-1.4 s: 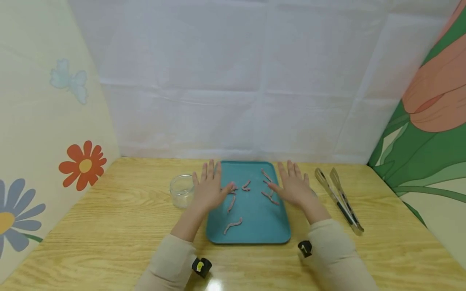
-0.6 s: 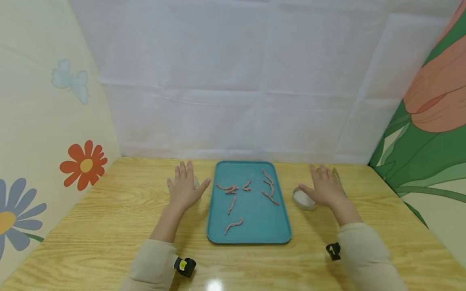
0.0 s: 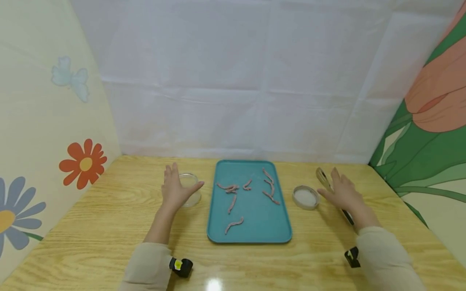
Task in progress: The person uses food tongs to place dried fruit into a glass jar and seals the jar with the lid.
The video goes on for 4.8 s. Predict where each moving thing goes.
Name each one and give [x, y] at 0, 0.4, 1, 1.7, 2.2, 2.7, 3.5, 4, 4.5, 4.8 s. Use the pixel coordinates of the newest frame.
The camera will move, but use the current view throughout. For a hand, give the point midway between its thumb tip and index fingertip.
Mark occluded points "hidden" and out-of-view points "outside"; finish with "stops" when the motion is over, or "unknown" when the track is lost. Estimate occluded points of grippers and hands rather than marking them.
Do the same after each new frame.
metal food tongs: [342, 204] [342, 204] [339, 196] [340, 199] [342, 193] [345, 188] [348, 174] [338, 163] [319, 158] [307, 160]
right hand: [317, 178] [325, 193] [329, 205] [335, 211] unknown

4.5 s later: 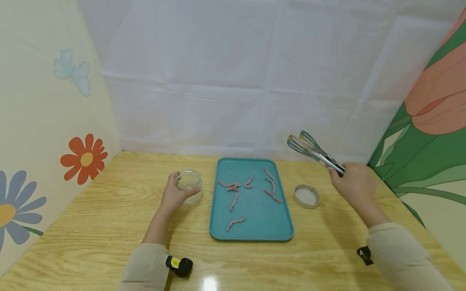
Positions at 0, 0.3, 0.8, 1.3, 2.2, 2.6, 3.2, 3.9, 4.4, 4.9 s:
metal food tongs: [323, 158] [311, 159] [294, 163] [281, 175] [263, 191] [261, 192] [259, 193] [258, 192] [260, 182] [251, 170]
pink worm-shaped dried fruit strip: [233, 188] [233, 188] [233, 188] [233, 188] [233, 188] [233, 188] [229, 191] [229, 190] [228, 176] [218, 163]
right hand: [328, 174] [317, 174] [301, 176] [290, 186] [272, 199] [269, 199] [266, 199] [265, 199] [268, 191] [259, 182]

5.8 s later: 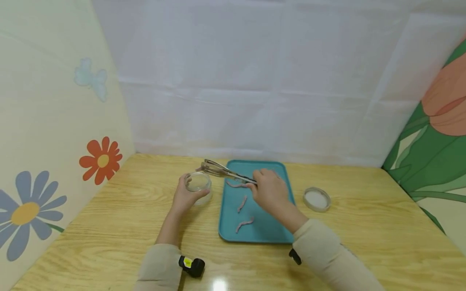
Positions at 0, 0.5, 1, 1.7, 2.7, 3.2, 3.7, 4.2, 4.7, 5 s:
metal food tongs: [234, 175] [230, 180] [230, 181] [236, 175] [261, 175] [265, 183] [266, 186] [265, 187] [266, 185] [264, 179]
pink worm-shaped dried fruit strip: [236, 186] [236, 186] [236, 186] [236, 186] [236, 186] [236, 186] [236, 186] [238, 185] [238, 181] [236, 172]
right hand: [244, 186] [238, 189] [238, 190] [244, 185] [268, 186] stops

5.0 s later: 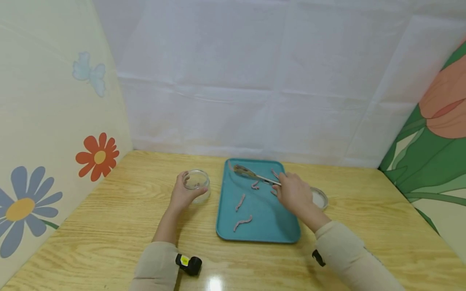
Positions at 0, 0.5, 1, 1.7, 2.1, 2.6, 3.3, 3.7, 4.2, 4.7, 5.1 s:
metal food tongs: [263, 179] [255, 171] [240, 170] [226, 179] [224, 180] [225, 179] [239, 171] [249, 167] [264, 168] [274, 187] [279, 197]
pink worm-shaped dried fruit strip: [234, 171] [223, 160] [206, 157] [192, 168] [191, 170] hidden hidden hidden hidden hidden hidden
right hand: [269, 188] [262, 181] [249, 181] [235, 188] [232, 189] [233, 189] [248, 182] [258, 179] [275, 182] [286, 197] [292, 206]

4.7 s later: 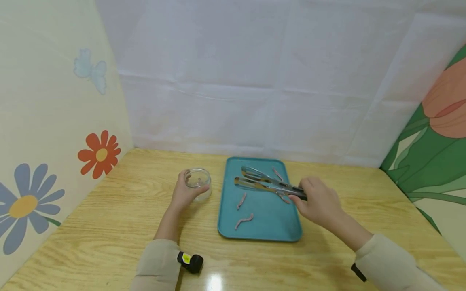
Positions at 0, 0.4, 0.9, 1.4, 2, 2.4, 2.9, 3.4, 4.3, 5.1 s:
metal food tongs: [276, 186] [281, 196] [280, 210] [281, 218] [279, 223] [279, 222] [279, 210] [271, 189] [242, 168] [228, 173]
pink worm-shaped dried fruit strip: [244, 220] [244, 220] [244, 220] [244, 220] [241, 216] [241, 215] [242, 200] [234, 176] [206, 154] [195, 161]
right hand: [287, 196] [293, 204] [294, 217] [294, 225] [293, 232] [292, 231] [294, 221] [285, 200] [256, 181] [239, 184]

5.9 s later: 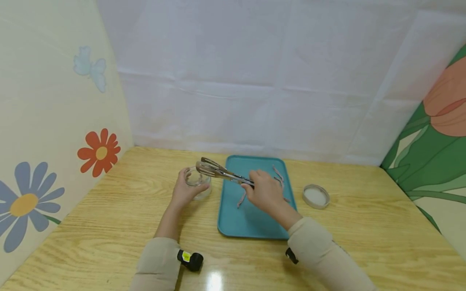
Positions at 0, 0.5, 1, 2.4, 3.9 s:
metal food tongs: [229, 175] [234, 171] [241, 169] [270, 198] [269, 195]
pink worm-shaped dried fruit strip: [242, 199] [242, 199] [242, 199] [242, 199] [243, 189]
right hand: [239, 186] [242, 182] [250, 178] [281, 203] [282, 205]

